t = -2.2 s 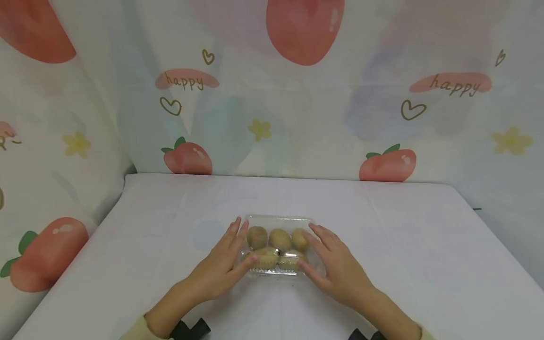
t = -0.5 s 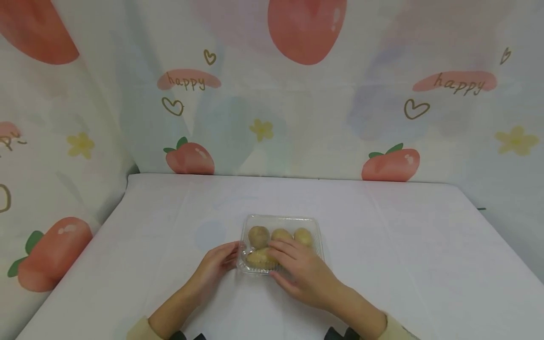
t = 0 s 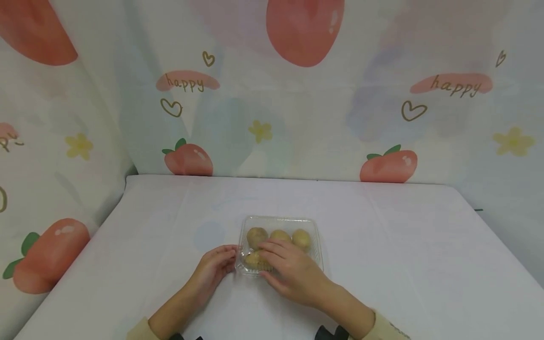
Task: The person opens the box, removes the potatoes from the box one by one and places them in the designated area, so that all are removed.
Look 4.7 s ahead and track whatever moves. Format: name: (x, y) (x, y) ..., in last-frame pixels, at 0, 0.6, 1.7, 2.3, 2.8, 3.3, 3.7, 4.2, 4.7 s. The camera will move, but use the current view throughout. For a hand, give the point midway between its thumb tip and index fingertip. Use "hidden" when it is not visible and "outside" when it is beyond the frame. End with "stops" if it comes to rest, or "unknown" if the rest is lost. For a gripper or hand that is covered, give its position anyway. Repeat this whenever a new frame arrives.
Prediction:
left hand: (248, 250) (247, 250) (249, 260) (248, 265) stops
right hand: (269, 263) (262, 263) (255, 261) stops

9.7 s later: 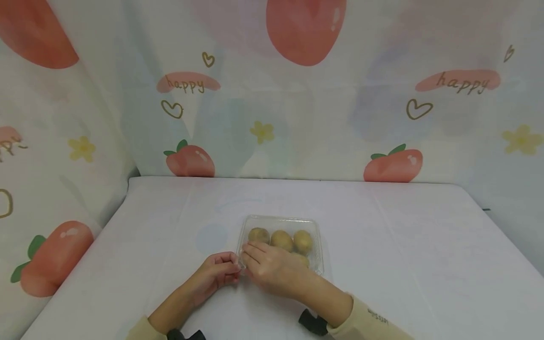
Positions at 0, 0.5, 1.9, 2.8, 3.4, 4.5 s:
right hand: (255, 260) (260, 262) (298, 267) (309, 262) stops

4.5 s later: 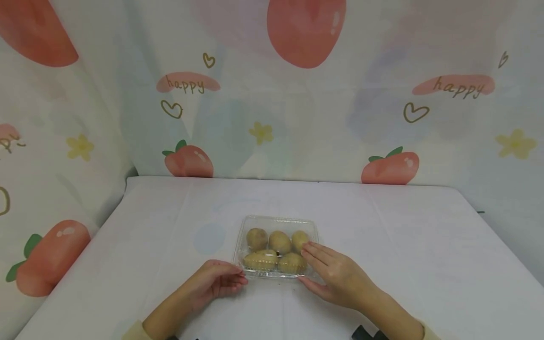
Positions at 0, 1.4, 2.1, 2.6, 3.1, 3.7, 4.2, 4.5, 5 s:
left hand: (252, 272) (293, 279) (306, 277) (312, 277) stops

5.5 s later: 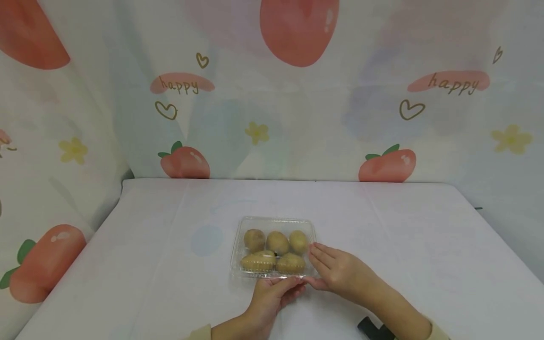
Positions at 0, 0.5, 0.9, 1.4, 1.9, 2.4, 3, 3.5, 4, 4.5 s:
clear plastic clamshell box: (275, 248) (274, 248) (274, 247) (274, 247) (274, 247) (276, 246) (273, 242) (274, 237) stops
right hand: (316, 264) (316, 263) (315, 263) (315, 262) (317, 257) (318, 249) (320, 216) (320, 196) stops

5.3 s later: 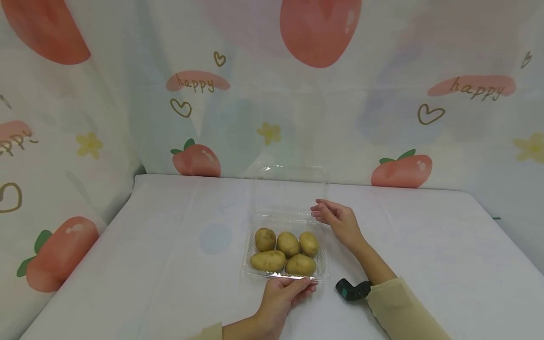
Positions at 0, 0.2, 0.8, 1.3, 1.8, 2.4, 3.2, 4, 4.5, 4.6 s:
left hand: (321, 278) (321, 278) (321, 278) (322, 278) (322, 278) (322, 278) (320, 278) (308, 277) (295, 278) (292, 277)
right hand: (327, 204) (326, 205) (325, 210) (324, 214) (323, 219) stops

